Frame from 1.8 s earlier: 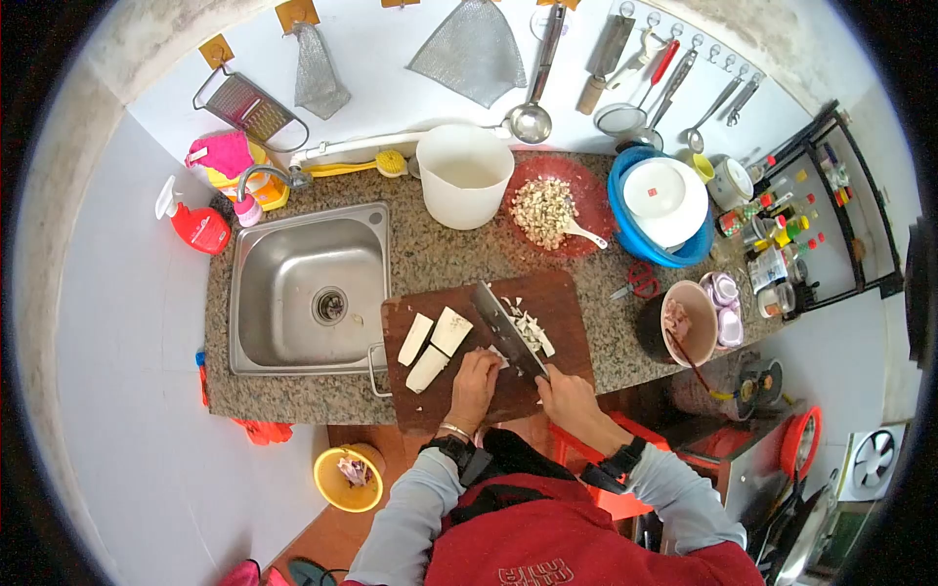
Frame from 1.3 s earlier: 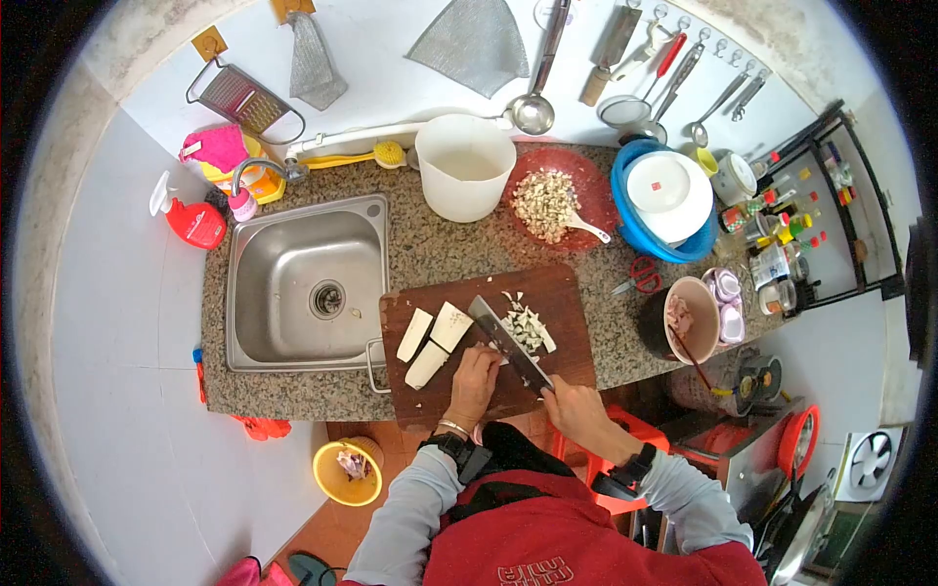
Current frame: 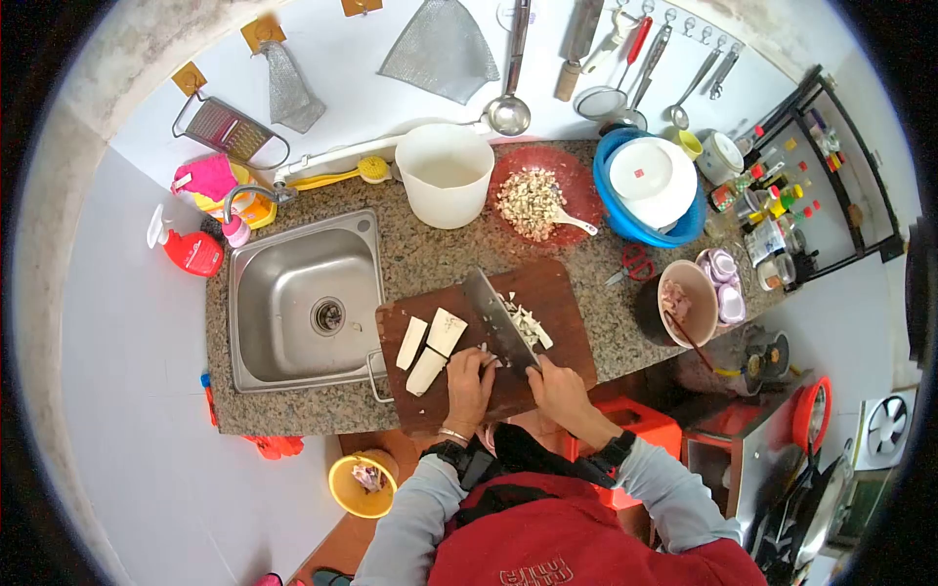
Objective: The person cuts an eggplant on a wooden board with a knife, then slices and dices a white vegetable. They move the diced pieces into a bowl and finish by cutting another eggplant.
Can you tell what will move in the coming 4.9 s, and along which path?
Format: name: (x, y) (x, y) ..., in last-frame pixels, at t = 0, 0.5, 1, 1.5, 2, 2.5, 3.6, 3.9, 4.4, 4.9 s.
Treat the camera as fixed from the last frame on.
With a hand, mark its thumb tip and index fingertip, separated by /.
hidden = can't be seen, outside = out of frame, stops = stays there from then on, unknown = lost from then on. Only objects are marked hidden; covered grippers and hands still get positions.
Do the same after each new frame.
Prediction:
steel cleaver: (500, 319) (528, 315) (576, 301) (579, 305) (510, 334) (499, 315) (496, 319) (496, 317) (495, 315) (493, 326)
thin eggplant strip: (539, 333) (531, 330) (523, 327) (515, 325) (490, 343) stops
left hand: (492, 367)/(489, 358) (498, 356)/(497, 346) (546, 339)/(557, 323) (524, 332)/(517, 325) (493, 356)/(484, 339) (490, 355)/(486, 340) (486, 351)/(477, 347) (484, 345)/(477, 340) (487, 348)/(481, 345) (482, 354)/(480, 348)
right hand: (528, 370)/(536, 368) (555, 370)/(563, 366) (598, 356)/(604, 355) (598, 364)/(605, 364) (545, 387)/(550, 380) (526, 367)/(535, 363) (526, 372)/(534, 367) (525, 371)/(535, 367) (525, 368)/(532, 363) (518, 378)/(528, 374)

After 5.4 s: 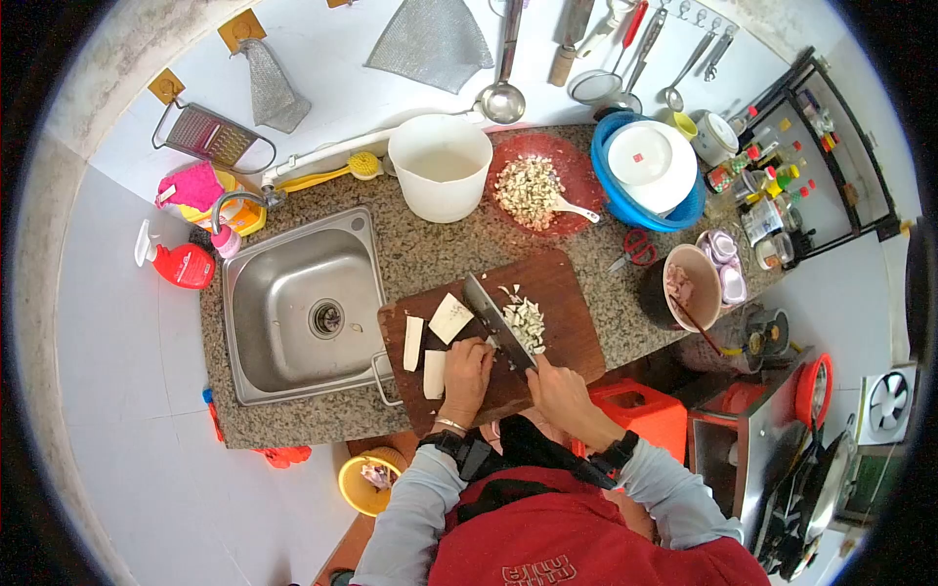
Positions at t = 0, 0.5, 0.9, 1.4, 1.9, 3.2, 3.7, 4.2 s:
steel cleaver: (498, 322) (501, 324) (496, 314) (497, 313) (494, 323) (499, 317) (501, 331) (519, 313)
right hand: (528, 372)/(537, 364) (530, 374)/(538, 370) (523, 366)/(531, 362) (521, 364)/(530, 360) (518, 375)/(528, 373) (524, 374)/(532, 368) (525, 387)/(533, 382) (541, 369)/(550, 366)

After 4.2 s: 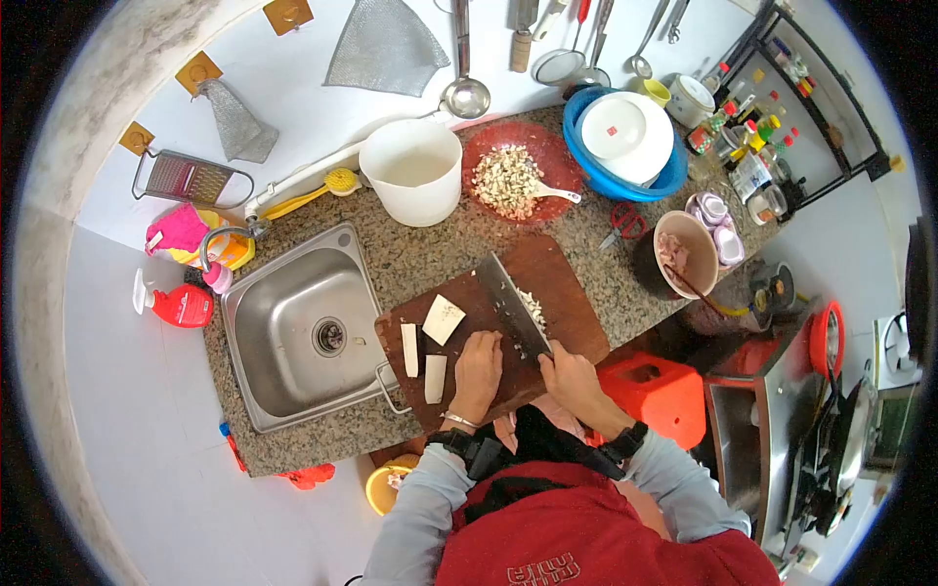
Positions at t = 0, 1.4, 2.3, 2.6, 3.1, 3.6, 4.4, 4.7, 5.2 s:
steel cleaver: (511, 305) (510, 331) (490, 314) (499, 324) (504, 328) (504, 326) (500, 321) (507, 331) (496, 322)
wide white eggplant slab: (443, 319) (492, 339) stops
left hand: (495, 345)/(494, 339) (486, 335)/(468, 340) stops
right hand: (541, 358)/(550, 353) (550, 380)/(555, 372) (532, 362)/(538, 356) (541, 367)/(547, 360) (547, 370)/(553, 363) (548, 370)/(555, 364) (543, 367)/(551, 359) (550, 379)/(558, 370) (538, 372)/(545, 363)

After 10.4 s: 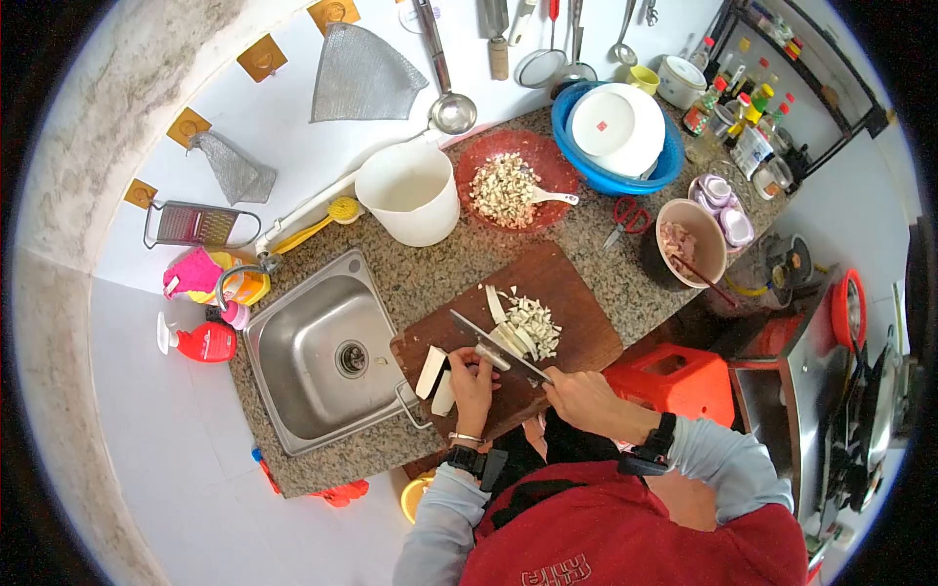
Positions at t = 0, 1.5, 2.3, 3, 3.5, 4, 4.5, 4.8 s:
steel cleaver: (498, 347) (551, 316) (529, 321) (546, 292) (545, 309) (511, 331) (517, 333) (520, 340)
wide white eggplant slab: (495, 355) (510, 339) (502, 340) (505, 343) (507, 335) (504, 349) stops
left hand: (487, 355)/(475, 352) (532, 350)/(478, 325) (513, 356)/(490, 325) (512, 361)/(506, 326) (516, 357)/(503, 316) (518, 362)/(488, 329) (515, 359)/(498, 340) (514, 359)/(500, 341)
right hand: (547, 389)/(556, 382) (593, 368)/(599, 364) (573, 363)/(578, 355) (583, 342)/(591, 336) (584, 359)/(591, 355) (557, 373)/(562, 363) (565, 378)/(567, 367) (567, 384)/(568, 371)

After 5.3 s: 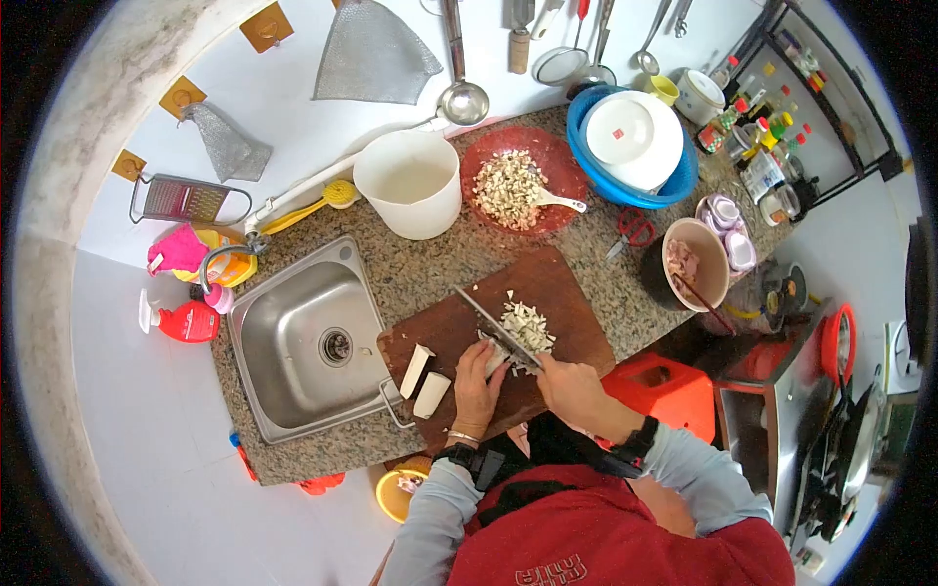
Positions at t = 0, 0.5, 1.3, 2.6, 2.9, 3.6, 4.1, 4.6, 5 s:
steel cleaver: (497, 327) (499, 345) (499, 336) (478, 333) (493, 333) (498, 341) (496, 333) (494, 331) (498, 341)

